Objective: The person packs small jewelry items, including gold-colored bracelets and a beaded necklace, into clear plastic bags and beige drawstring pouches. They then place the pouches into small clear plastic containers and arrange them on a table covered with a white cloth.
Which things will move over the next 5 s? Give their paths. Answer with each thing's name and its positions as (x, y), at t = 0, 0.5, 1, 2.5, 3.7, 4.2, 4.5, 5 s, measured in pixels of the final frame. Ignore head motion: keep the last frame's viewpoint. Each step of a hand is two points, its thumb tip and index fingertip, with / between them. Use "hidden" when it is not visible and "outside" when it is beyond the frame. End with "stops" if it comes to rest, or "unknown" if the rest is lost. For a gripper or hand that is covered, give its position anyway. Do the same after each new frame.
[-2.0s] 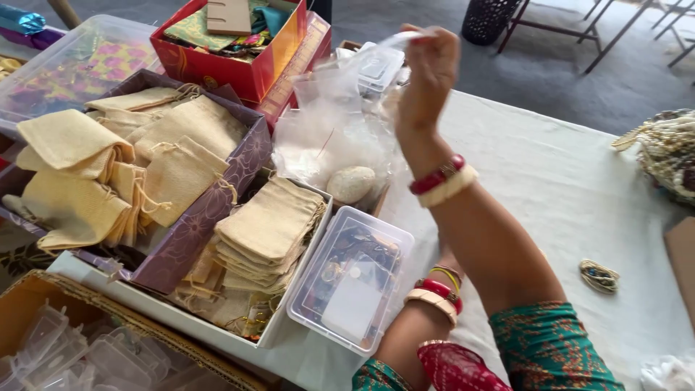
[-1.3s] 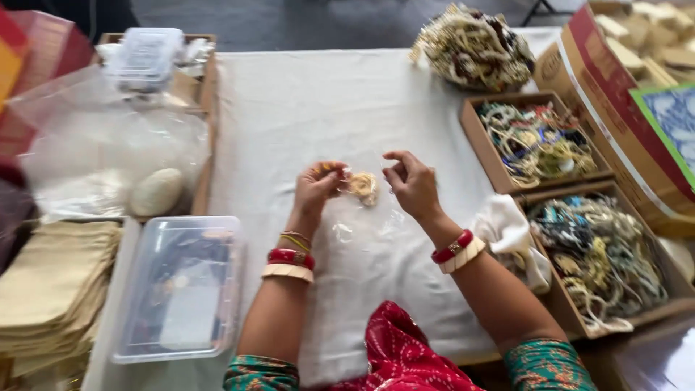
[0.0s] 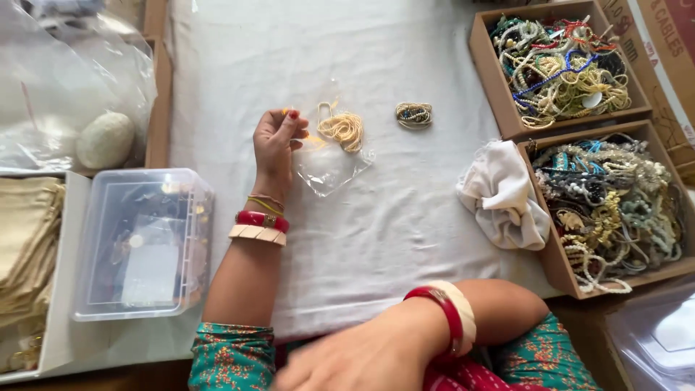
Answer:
small clear plastic bag: (331, 150) (330, 147) (335, 126) (358, 70) (346, 103) (351, 81) (342, 68) (374, 64)
left hand: (294, 111)/(294, 115) (289, 110)/(292, 112) (294, 90)/(297, 87) (338, 79)/(326, 85) (347, 93)/(344, 88) (345, 93)/(349, 88) (383, 121)/(387, 105) (365, 97)/(343, 78)

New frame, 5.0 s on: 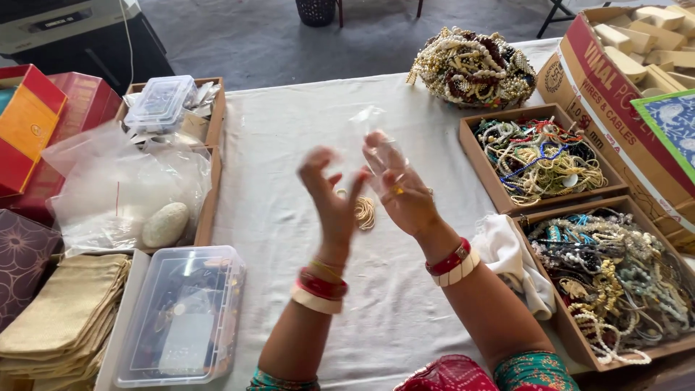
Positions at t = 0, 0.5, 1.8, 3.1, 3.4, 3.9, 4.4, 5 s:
small clear plastic bag: (382, 152) (370, 195) (322, 192) (349, 196) (348, 190) (377, 173) (385, 166) (384, 161)
coiled gold beaded necklace: (364, 212) hidden (348, 187) (345, 205) (338, 192) (360, 197) (349, 186) (353, 184)
left hand: (376, 175)/(359, 162) (355, 165)/(341, 138) (286, 181)/(304, 175) (310, 191)/(344, 179) (311, 193)/(348, 173) (327, 175)/(366, 165) (350, 178)/(365, 165) (369, 189)/(375, 169)
right hand: (396, 164)/(381, 132) (357, 201)/(359, 158) (362, 192)/(357, 178) (360, 212)/(353, 203) (355, 191)/(352, 183) (379, 179)/(381, 173) (396, 175)/(392, 171) (400, 176)/(389, 178)

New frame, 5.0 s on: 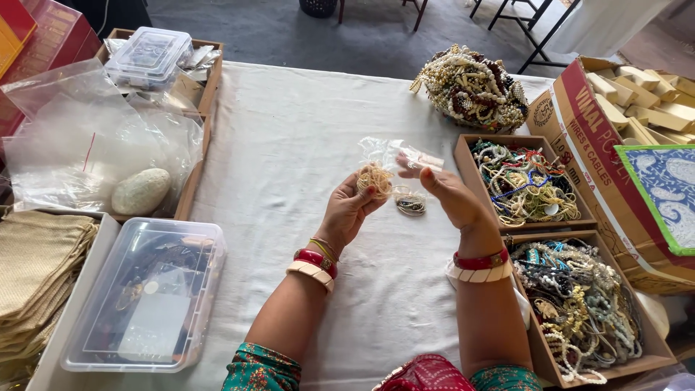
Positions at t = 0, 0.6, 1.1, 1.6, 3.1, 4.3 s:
small clear plastic bag: (395, 162) (396, 171) (386, 158) (391, 165) (386, 178) (385, 186)
coiled gold beaded necklace: (375, 179) (378, 183) (362, 174) (370, 181) (389, 186) (391, 188)
left hand: (374, 187)/(379, 168) (381, 201)/(384, 167) (374, 188)/(375, 167) (385, 195)/(382, 171) (346, 170)/(356, 169) (355, 177)/(362, 176)
right hand: (416, 179)/(398, 179) (428, 169)/(394, 176) (418, 176)/(393, 179) (411, 174)/(388, 177) (406, 166)/(402, 162) (398, 172)/(393, 171)

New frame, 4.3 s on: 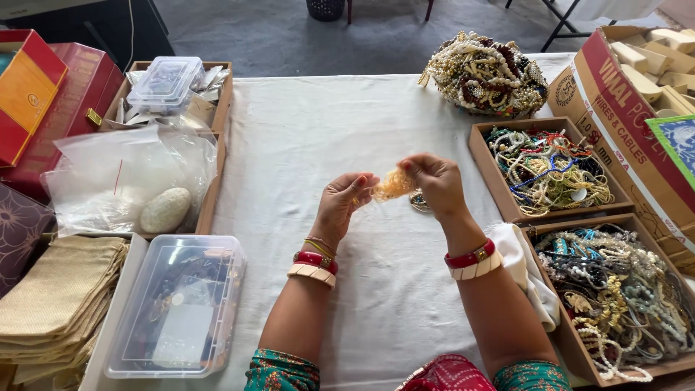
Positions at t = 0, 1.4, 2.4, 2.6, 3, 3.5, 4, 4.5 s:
small clear plastic bag: (389, 182) (359, 195) (369, 192) (369, 193) (394, 194) (384, 160) (379, 184) (387, 184)
coiled gold beaded necklace: (395, 184) (345, 207) (356, 202) (357, 197) (383, 208) (382, 186) (383, 207) (390, 205)
left hand: (359, 176)/(366, 174) (322, 161)/(328, 158) (359, 190)/(358, 171) (351, 184)/(348, 178) (377, 190)/(373, 189) (369, 175)/(367, 179) (368, 182)/(372, 169) (369, 186)/(371, 162)
right hand: (400, 167)/(396, 167) (400, 175)/(383, 175) (398, 174)/(396, 165) (397, 174)/(402, 171) (427, 155)/(423, 157) (417, 161)/(405, 147) (382, 192)/(384, 162) (395, 180)/(391, 159)

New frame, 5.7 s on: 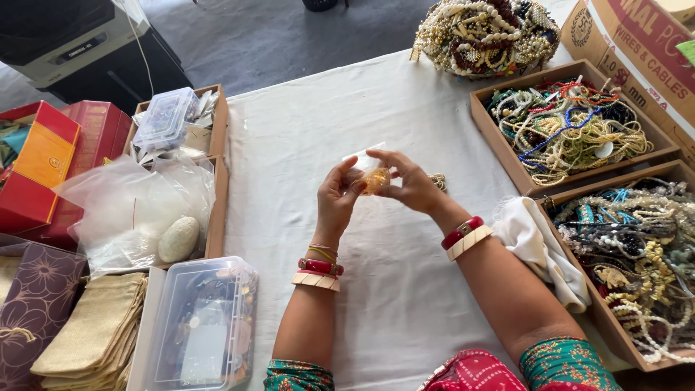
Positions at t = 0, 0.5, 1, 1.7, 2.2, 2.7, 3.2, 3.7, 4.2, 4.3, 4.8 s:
small clear plastic bag: (370, 173) (371, 182) (356, 183) (356, 202) (348, 209) stops
coiled gold beaded necklace: (375, 180) (374, 183) (357, 183) (356, 203) (349, 209) (347, 215) stops
beige drawstring pouch: (89, 324) (89, 324) (89, 324) (89, 324) (89, 324) (89, 324) (89, 324) (89, 324) (89, 324) (89, 324) (133, 281)
left hand: (367, 182)/(360, 159) (365, 181)/(357, 173) (342, 187)/(331, 175) (346, 211)/(344, 192) (342, 221)/(326, 190) (367, 238)/(331, 194) (370, 233)/(331, 195) (392, 228)/(363, 187) (269, 199)/(235, 184) (224, 207)/(197, 197) (149, 280)/(135, 281)
right hand: (375, 180)/(368, 154) (374, 184)/(377, 173) (364, 184)/(365, 158) (370, 210)/(358, 188) (361, 221)/(353, 184) (348, 251)/(338, 205) (356, 244)/(348, 198) (378, 238)/(369, 183) (371, 243)/(360, 199) (371, 245)/(360, 200) (372, 223)/(370, 179)

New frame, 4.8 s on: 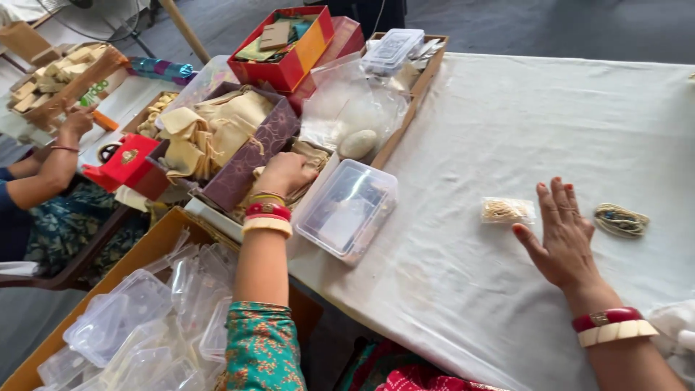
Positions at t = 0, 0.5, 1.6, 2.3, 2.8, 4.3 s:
beige drawstring pouch: (306, 161) (331, 97) (495, 148) (518, 177) (424, 148) (454, 176)
left hand: (314, 167)/(305, 162) (320, 106)/(319, 108) (533, 176)/(516, 174) (525, 229)/(545, 175) (476, 168)/(470, 123) (507, 207)/(527, 157)
right hand: (518, 228)/(544, 185) (524, 214)/(560, 179) (542, 197)/(545, 187) (567, 201)/(564, 189) (532, 191)/(544, 176) (523, 194)/(539, 181)

